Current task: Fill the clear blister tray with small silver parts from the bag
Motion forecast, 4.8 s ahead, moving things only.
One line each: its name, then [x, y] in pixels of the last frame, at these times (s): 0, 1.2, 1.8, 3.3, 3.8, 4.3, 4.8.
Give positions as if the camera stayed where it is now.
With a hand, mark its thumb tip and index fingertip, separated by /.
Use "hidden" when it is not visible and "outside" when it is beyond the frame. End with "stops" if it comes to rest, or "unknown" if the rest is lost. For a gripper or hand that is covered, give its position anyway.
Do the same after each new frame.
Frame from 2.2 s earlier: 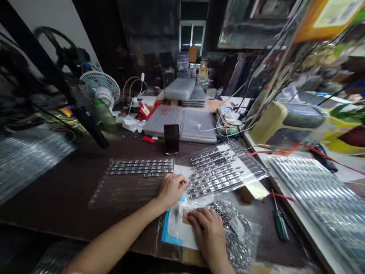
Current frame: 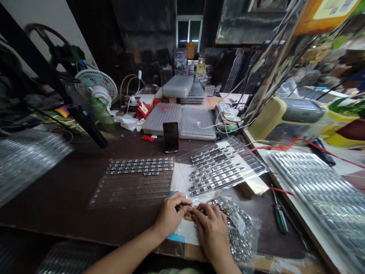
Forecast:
small silver part: [190, 205] [202, 217] [166, 173] hidden hidden hidden hidden
small silver part: hidden hidden hidden hidden hidden [185, 163] [185, 201]
left hand: [189, 206]/[193, 204] [201, 218]/[203, 216] [164, 170]/[165, 170] [190, 167]/[184, 159] [195, 171]/[190, 162] [185, 160]/[186, 162] [182, 196]/[187, 200]
right hand: [197, 215]/[192, 206] [214, 215]/[210, 209] [195, 213]/[194, 215] [269, 153]/[263, 147] [267, 163]/[260, 158] [219, 221]/[214, 214] [222, 218]/[219, 215]

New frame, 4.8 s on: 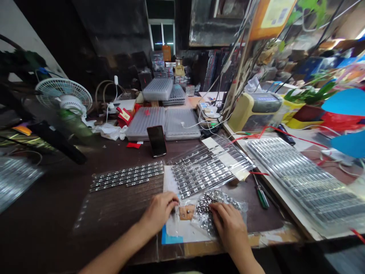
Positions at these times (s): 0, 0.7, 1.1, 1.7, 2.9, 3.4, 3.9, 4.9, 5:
small silver part: [178, 202] [187, 211] [187, 212] [182, 201] [169, 182] [156, 172] hidden hidden hidden
small silver part: hidden hidden hidden hidden hidden hidden [172, 171] [188, 212] [188, 212]
left hand: [175, 197]/[180, 200] [185, 210]/[190, 210] [186, 211]/[191, 210] [180, 201]/[183, 201] [170, 183]/[172, 182] [155, 173]/[157, 172] [170, 173]/[173, 170] [186, 211]/[189, 210] [186, 212]/[190, 211]
right hand: [213, 210]/[210, 207] [208, 216]/[204, 213] [208, 214]/[203, 210] [194, 210]/[190, 203] [203, 212]/[200, 211] [189, 210]/[185, 208] [210, 212]/[200, 203] [206, 212]/[202, 210] [205, 212]/[201, 212]

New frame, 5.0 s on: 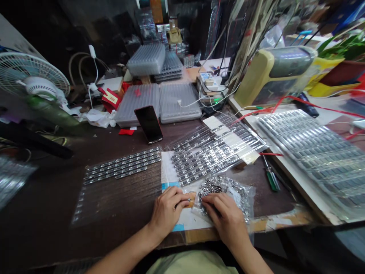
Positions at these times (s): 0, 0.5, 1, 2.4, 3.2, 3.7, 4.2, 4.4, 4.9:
small silver part: [189, 200] [181, 191] [198, 201] [166, 157] hidden hidden hidden hidden hidden
small silver part: hidden hidden hidden hidden [175, 188] [186, 196] [189, 199] [190, 199] [182, 190]
left hand: [187, 200]/[191, 199] [179, 192]/[182, 191] [198, 202]/[200, 199] [165, 158]/[166, 158] [176, 190]/[176, 186] [184, 196]/[187, 193] [188, 200]/[190, 199] [188, 200]/[191, 199] [180, 190]/[182, 189]
right hand: [207, 202]/[203, 201] [188, 198]/[185, 196] [211, 197]/[208, 197] [205, 197]/[201, 196] [190, 198]/[186, 197] [216, 200]/[208, 196] [215, 198]/[209, 194] [212, 198]/[207, 196] [186, 197]/[185, 198]

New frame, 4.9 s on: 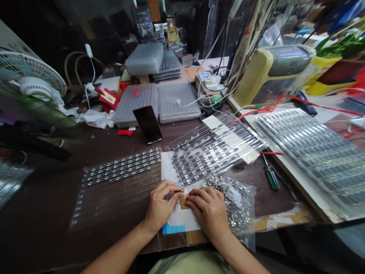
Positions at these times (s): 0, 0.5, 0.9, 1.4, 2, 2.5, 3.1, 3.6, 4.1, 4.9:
small silver part: [182, 191] [197, 200] [197, 202] [172, 171] hidden hidden hidden hidden hidden hidden
small silver part: hidden hidden hidden hidden [172, 156] [175, 180] [189, 200] [190, 201] [185, 192] [198, 201]
left hand: [180, 191]/[182, 190] [197, 202]/[198, 199] [197, 203]/[200, 201] [173, 173]/[173, 172] [170, 157]/[171, 157] [172, 180]/[178, 177] [187, 202]/[191, 198] [188, 200]/[192, 200] [184, 194]/[186, 192] [197, 202]/[201, 200]
right hand: [186, 198]/[186, 198] [213, 199]/[207, 195] [213, 198]/[208, 197] [200, 200]/[198, 201] [189, 199]/[186, 199] [218, 201]/[208, 195] [215, 196]/[210, 194] [205, 198]/[205, 200] [193, 198]/[190, 192] [210, 195]/[209, 198]

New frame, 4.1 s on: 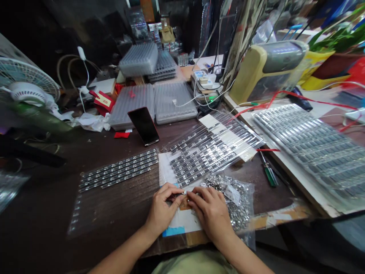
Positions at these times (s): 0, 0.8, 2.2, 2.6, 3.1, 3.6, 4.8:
small silver part: [184, 193] [197, 202] hidden hidden hidden hidden hidden
small silver part: hidden hidden [170, 160] [175, 191] [188, 201] [189, 201] [198, 202]
left hand: [182, 195]/[185, 193] [196, 203]/[200, 200] [169, 161]/[170, 161] [175, 194]/[177, 189] [186, 202]/[189, 199] [187, 202]/[191, 200] [196, 203]/[200, 200]
right hand: [192, 199]/[189, 193] [209, 195]/[208, 198] [187, 200]/[184, 200] [218, 199]/[205, 189] [211, 194]/[207, 192] [201, 197]/[200, 198] [212, 193]/[208, 194]

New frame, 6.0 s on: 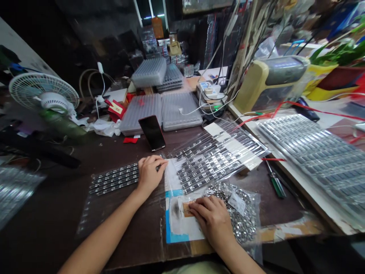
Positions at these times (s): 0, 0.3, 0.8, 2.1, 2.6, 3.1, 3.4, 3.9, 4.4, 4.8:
small silver part: hidden [179, 153] [183, 199] [185, 199] [187, 199] [201, 207] [202, 209] [186, 188] [160, 171] hidden
left hand: [166, 163]/[167, 162] [179, 151]/[179, 153] [183, 202]/[186, 196] [185, 201]/[186, 199] [186, 201]/[187, 200] [200, 206]/[202, 203] [201, 209]/[203, 207] [184, 187]/[187, 186] [157, 171]/[158, 172] [178, 159]/[179, 159]
right hand: [192, 207]/[189, 206] [211, 205]/[202, 196] [215, 201]/[211, 200] [193, 207]/[190, 207] [192, 206]/[190, 205] [218, 203]/[214, 204] [218, 200]/[214, 201] [219, 202]/[211, 197] [203, 206]/[202, 209] [193, 207]/[191, 208]

